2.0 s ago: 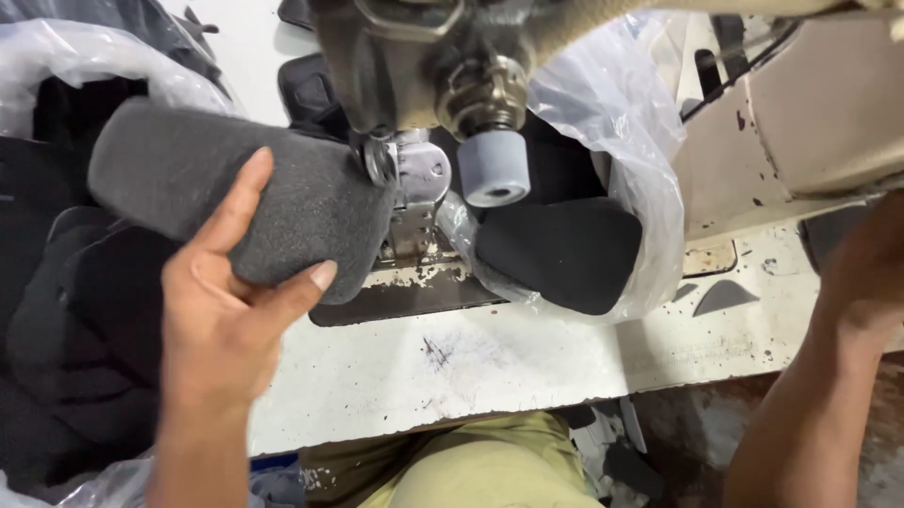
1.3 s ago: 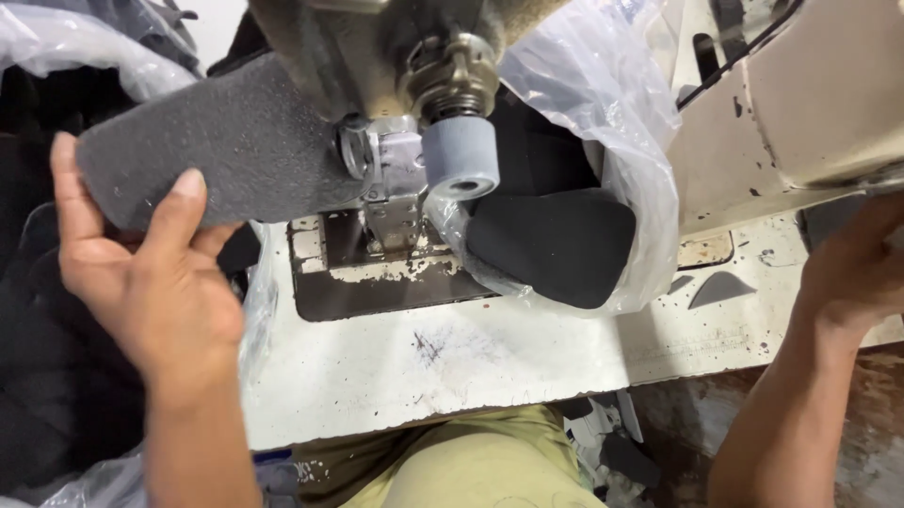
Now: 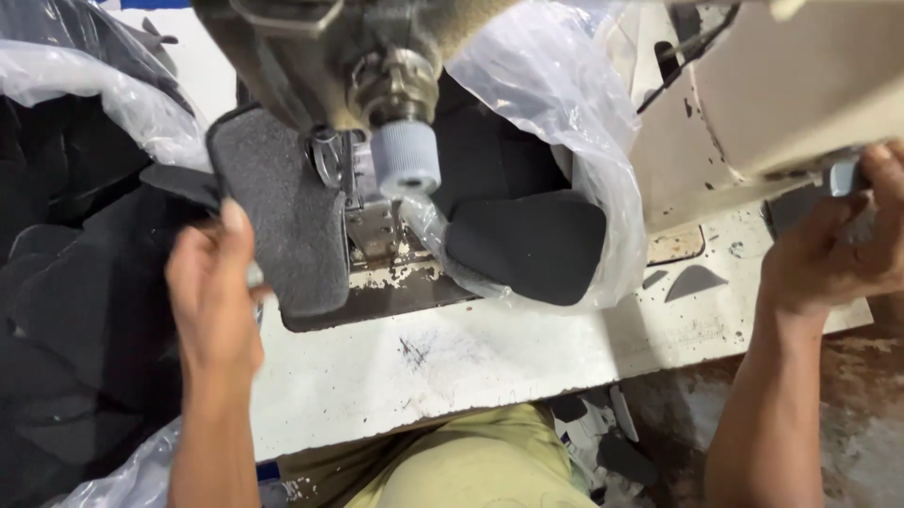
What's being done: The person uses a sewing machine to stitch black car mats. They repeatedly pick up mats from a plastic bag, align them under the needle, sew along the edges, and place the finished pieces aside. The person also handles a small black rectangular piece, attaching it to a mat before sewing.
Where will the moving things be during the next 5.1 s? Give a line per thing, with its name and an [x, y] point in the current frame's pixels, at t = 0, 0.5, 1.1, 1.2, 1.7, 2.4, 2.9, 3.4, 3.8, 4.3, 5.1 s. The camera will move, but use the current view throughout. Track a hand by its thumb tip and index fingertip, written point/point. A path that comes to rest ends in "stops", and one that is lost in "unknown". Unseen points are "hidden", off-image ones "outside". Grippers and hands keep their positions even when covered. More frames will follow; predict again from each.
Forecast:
gray foam pad with black fabric backing: [282, 212] [276, 153] [260, 173] stops
black fabric piece with logo: hidden [84, 324] [107, 324] [114, 318] [344, 369] [344, 361] [376, 397] [273, 321] [276, 213] [233, 155] [171, 223]
gray and black foam pad: [528, 247] [500, 239] [494, 251] [496, 250] [530, 270] [383, 349] [376, 401] [264, 320] [266, 208] [229, 154] [169, 223]
left hand: [234, 224]/[243, 232] [301, 135]/[313, 143] [165, 360]/[61, 384] [145, 365]/[71, 388] [323, 412]/[318, 383] [375, 396]/[371, 352] [373, 459]/[363, 395] [327, 372]/[287, 291] [285, 282]/[256, 163] [224, 252]/[245, 147] [273, 282]/[226, 194]
right hand: [873, 198]/[878, 152] [485, 281]/[486, 245] [490, 290]/[482, 280] [499, 285]/[493, 277] [565, 300]/[576, 287] [395, 384]/[396, 347] [394, 368]/[410, 341] [356, 286]/[350, 269] [340, 163]/[362, 149] [838, 224]/[842, 206] unknown

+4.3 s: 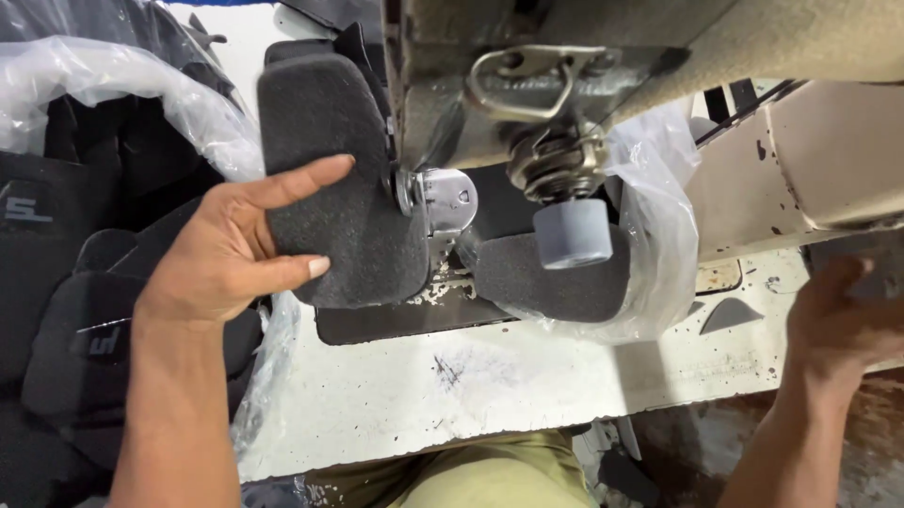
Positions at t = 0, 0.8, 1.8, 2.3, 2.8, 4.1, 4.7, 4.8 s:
black fabric piece with logo: [339, 183] [287, 249] [331, 261] [336, 219] [349, 227] [355, 173] hidden hidden
gray and black foam pad: [339, 183] [299, 252] [358, 271] [362, 225] [372, 234] [388, 237] stops
black fabric piece with logo: [99, 353] [99, 353] [99, 353] [99, 353] [99, 353] [74, 274] [457, 393] [455, 350]
gray and black foam pad: [554, 275] [554, 275] [554, 275] [554, 275] [554, 275] [549, 337] [467, 347] [522, 418]
left hand: [316, 274]/[347, 175] [366, 305]/[325, 219] [348, 335]/[323, 291] [380, 272]/[347, 231] [344, 266]/[303, 249] [84, 342]/[58, 344] [459, 417]/[435, 356] [458, 443]/[414, 370]

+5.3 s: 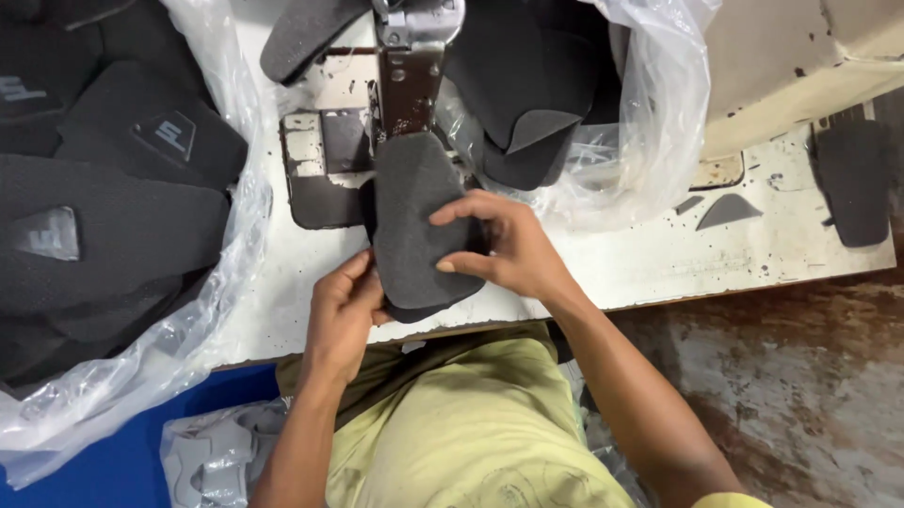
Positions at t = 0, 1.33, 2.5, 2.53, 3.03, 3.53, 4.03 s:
black fabric piece with logo: [374, 233] [375, 190] outside outside outside outside outside
gray and black foam pad: [424, 223] [371, 258] outside outside outside outside outside
left hand: [389, 274]/[401, 249] [392, 328]/[394, 249] [235, 40]/outside [236, 37]/outside [237, 4]/outside [350, 67]/outside outside
right hand: [448, 269]/[443, 225] [446, 249]/[436, 225] outside [898, 135]/outside unknown

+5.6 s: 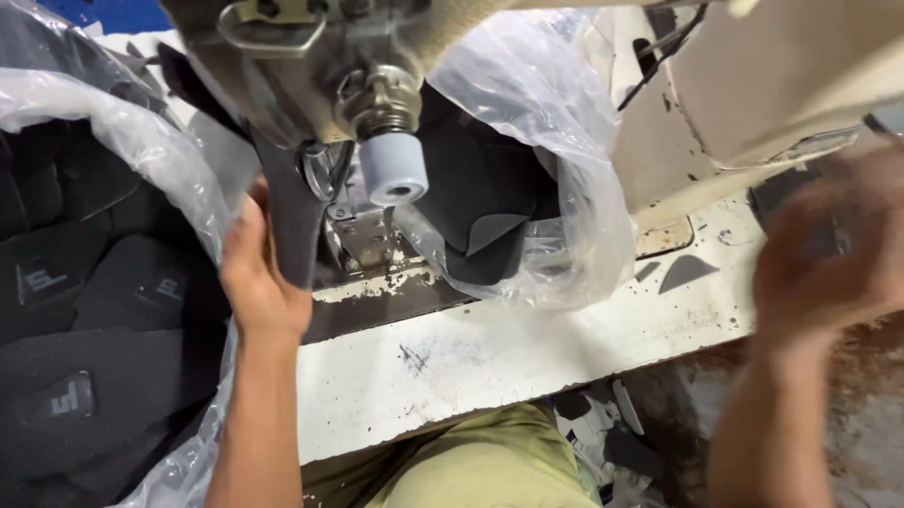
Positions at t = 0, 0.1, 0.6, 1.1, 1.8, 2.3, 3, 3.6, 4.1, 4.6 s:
black fabric piece with logo: [282, 198] [293, 188] [284, 232] stops
gray and black foam pad: [292, 205] [300, 195] [270, 215] stops
black fabric piece with logo: [102, 402] [102, 402] [102, 402] [102, 402] [102, 402] [116, 404] [433, 295] [428, 236] [425, 245] [412, 282]
gray and black foam pad: [473, 176] [473, 176] [473, 176] [442, 210] [334, 375] [464, 203] [587, 183] [427, 320] [422, 327] [433, 396]
small triangular foam scrap: [493, 230] [493, 230] [476, 240] [570, 351] [570, 351] [570, 351] [570, 351] [570, 351] [570, 351] hidden
left hand: [249, 199]/[277, 163] [246, 169]/[285, 141] [447, 322]/[435, 291] [437, 255]/[442, 220] [362, 367]/[367, 347] [119, 388]/[88, 363] [426, 304]/[420, 271] [383, 302]/[421, 312] [421, 353]/[418, 301] [433, 416]/[432, 347]

